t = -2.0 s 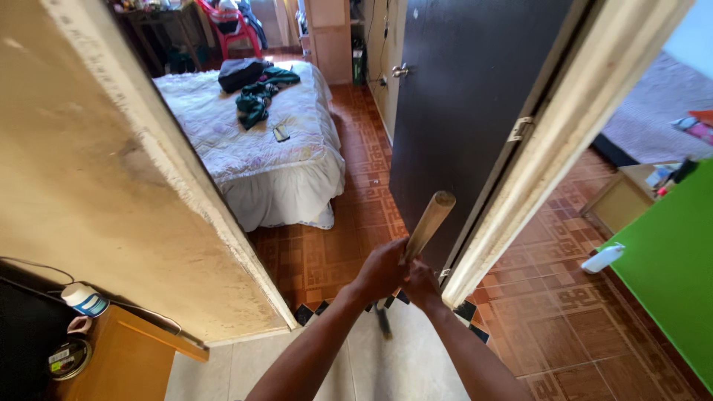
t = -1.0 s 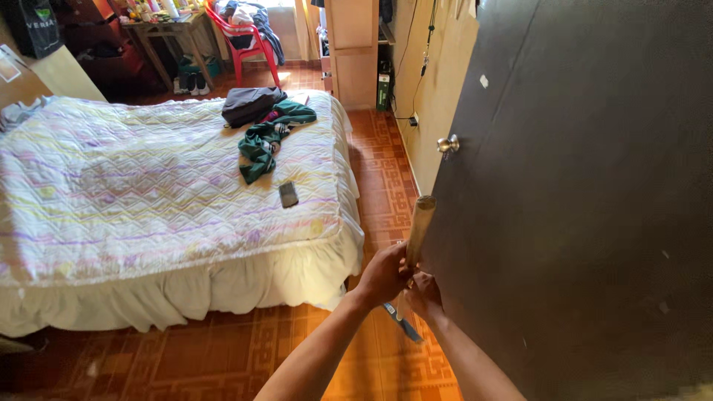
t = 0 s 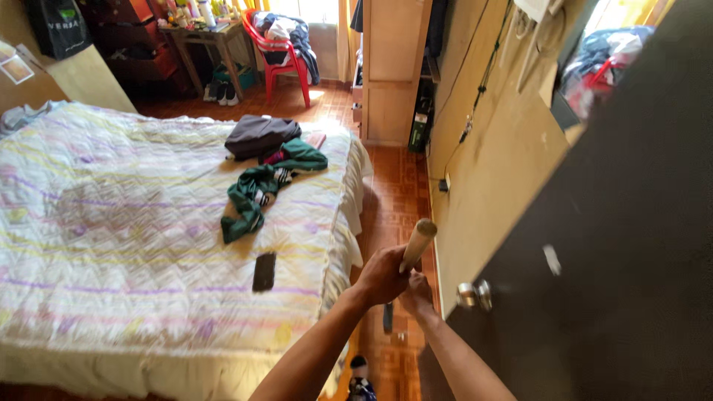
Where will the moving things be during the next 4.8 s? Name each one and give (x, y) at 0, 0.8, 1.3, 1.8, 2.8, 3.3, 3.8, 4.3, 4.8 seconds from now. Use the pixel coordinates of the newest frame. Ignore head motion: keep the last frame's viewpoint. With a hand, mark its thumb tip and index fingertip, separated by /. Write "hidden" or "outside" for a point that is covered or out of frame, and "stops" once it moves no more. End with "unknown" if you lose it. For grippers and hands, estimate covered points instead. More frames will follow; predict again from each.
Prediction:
wooden-handled broom: (403, 276) (392, 145) (397, 99) (394, 68) (347, 20) (330, 12) (297, 4) (264, 3) outside
left hand: (406, 269)/(413, 263) (392, 121)/(393, 118) (399, 75)/(402, 71) (395, 44)/(397, 42) outside outside outside outside outside
right hand: (397, 273)/(399, 273) (392, 157)/(393, 158) (396, 114)/(396, 114) (393, 85)/(392, 84) (347, 44)/(343, 42) (325, 32)/(323, 34) (294, 25)/(290, 22) (260, 21)/(259, 20) (223, 9)/(222, 10)

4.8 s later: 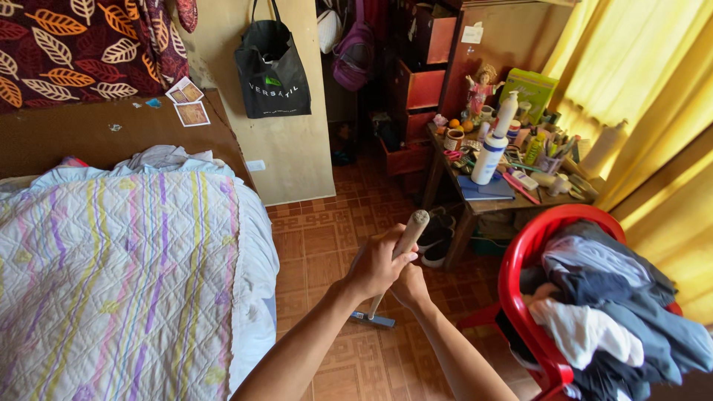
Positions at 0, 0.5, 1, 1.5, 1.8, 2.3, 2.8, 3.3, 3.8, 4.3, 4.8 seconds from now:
wooden-handled broom: (390, 270) (379, 199) (364, 133) (364, 96) (364, 79) (362, 67) (363, 64) (366, 62) (367, 71) (379, 67) (415, 39)
left hand: (414, 253)/(410, 246) (394, 173)/(390, 167) (373, 93)/(368, 94) (376, 53)/(374, 60) (374, 30)/(369, 46) (373, 43)/(365, 56) (372, 33)/(365, 46) (376, 26)/(370, 40) (374, 43)/(369, 54) (395, 21)/(388, 32) (429, 28)/(422, 38)
right hand: (385, 269)/(388, 262) (372, 204)/(376, 198) (362, 149)/(361, 153) (362, 113)/(360, 108) (360, 102)/(360, 97) (369, 71)/(368, 79) (375, 69)/(371, 75) (371, 66)/(368, 72) (367, 74)/(364, 80) (376, 87)/(379, 86) (422, 117)/(427, 117)

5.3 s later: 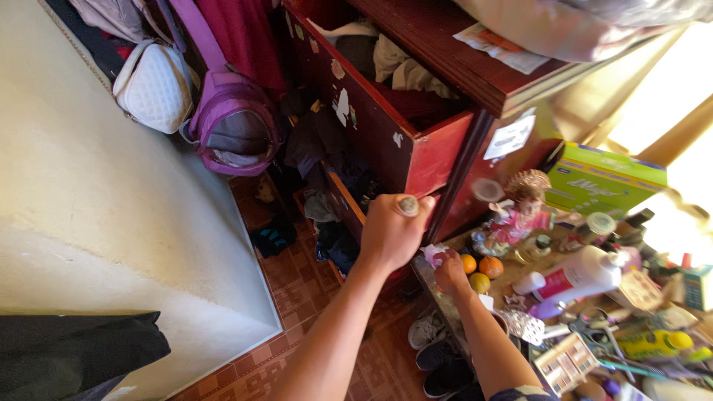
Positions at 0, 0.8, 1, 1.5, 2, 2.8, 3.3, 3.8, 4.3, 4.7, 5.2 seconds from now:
wooden-handled broom: (397, 228) (363, 244) (331, 289) outside outside (405, 243) (404, 225) (349, 265) outside outside outside
crumpled pink paper: (433, 255) (394, 291) (353, 343) hidden hidden hidden hidden hidden outside stops
small white paper scrap: hidden (432, 256) (432, 256) (432, 256) (432, 256) (432, 256) (427, 260) (351, 347) outside stops
left hand: (431, 197)/(416, 228) (395, 203)/(380, 235) (362, 249)/(346, 285) outside outside (443, 220)/(427, 241) (438, 200)/(425, 223) (377, 239)/(364, 267) outside outside outside
right hand: (435, 263)/(431, 252) (405, 297)/(396, 294) (383, 337)/(370, 332) outside/(308, 371) (378, 378)/(378, 354) (414, 284)/(422, 259) (417, 274)/(418, 260) (378, 329)/(369, 324) (296, 387)/(297, 366) outside outside

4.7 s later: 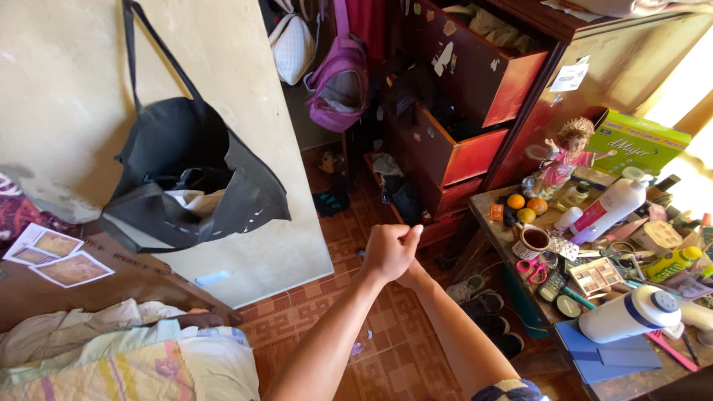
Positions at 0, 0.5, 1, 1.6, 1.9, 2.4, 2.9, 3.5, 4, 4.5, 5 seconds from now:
wooden-handled broom: (392, 254) (388, 304) (399, 395) (337, 368) (325, 387) (287, 385) outside outside outside outside outside
left hand: (420, 225)/(404, 249) (423, 229)/(411, 266) (449, 310)/(433, 351) (356, 346)/(349, 374) (336, 332)/(333, 369) (286, 357)/(279, 391) (257, 362)/(260, 390) outside outside outside outside
right hand: (401, 245)/(393, 244) (384, 296)/(379, 281) (386, 374)/(376, 359) (327, 368)/(325, 354) (317, 374)/(307, 359) (279, 370)/(278, 357) (270, 399)/(259, 380) (252, 397)/(242, 376) outside outside outside

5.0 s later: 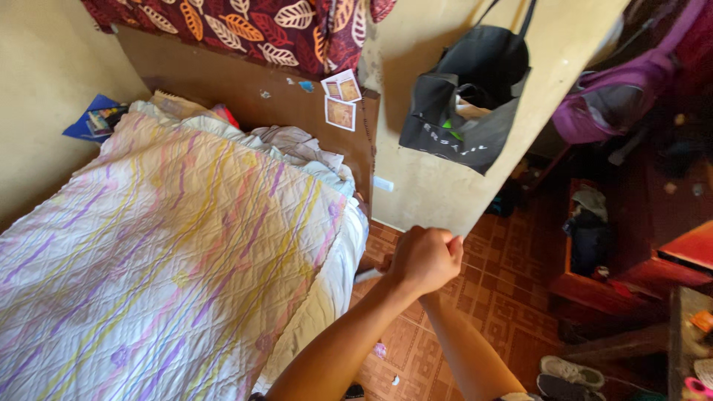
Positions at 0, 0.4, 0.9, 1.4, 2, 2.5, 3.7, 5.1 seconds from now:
wooden-handled broom: (385, 267) (444, 321) (457, 334) (403, 397) outside outside outside outside
left hand: (461, 241)/(445, 257) (522, 263)/(496, 283) (517, 341)/(482, 354) outside outside outside unknown
right hand: (432, 245)/(400, 245) (457, 268)/(434, 261) (515, 340)/(476, 349) (398, 354)/(399, 337) (370, 398)/(371, 388) outside outside outside

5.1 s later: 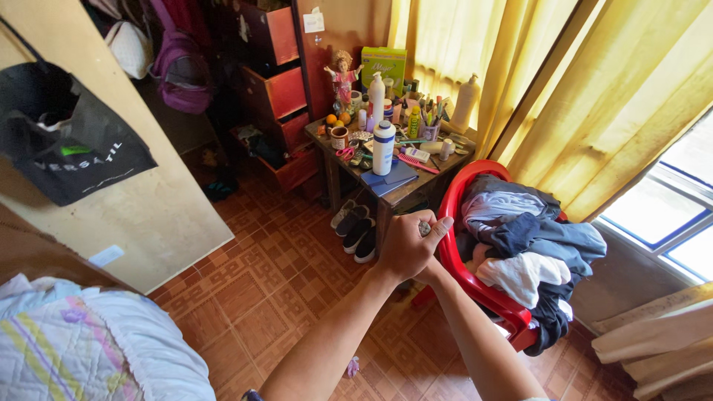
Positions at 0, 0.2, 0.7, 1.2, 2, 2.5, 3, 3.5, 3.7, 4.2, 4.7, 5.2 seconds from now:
wooden-handled broom: (414, 254) (425, 224) (429, 166) (427, 187) (399, 253) (381, 297) (426, 385) outside outside outside outside outside
left hand: (450, 218)/(436, 235) (454, 193)/(440, 211) (445, 127)/(437, 145) (441, 151)/(435, 164) (419, 197)/(414, 216) (415, 277)/(400, 300) (458, 340)/(452, 378) outside outside outside outside outside
right hand: (390, 253)/(385, 240) (405, 225)/(402, 214) (419, 178)/(421, 179) (416, 200)/(416, 194) (375, 248)/(372, 236) (375, 276)/(365, 276) (387, 375)/(380, 367) (425, 389)/(423, 381) (444, 371)/(444, 366) outside/(435, 397) outside/(482, 395) outside

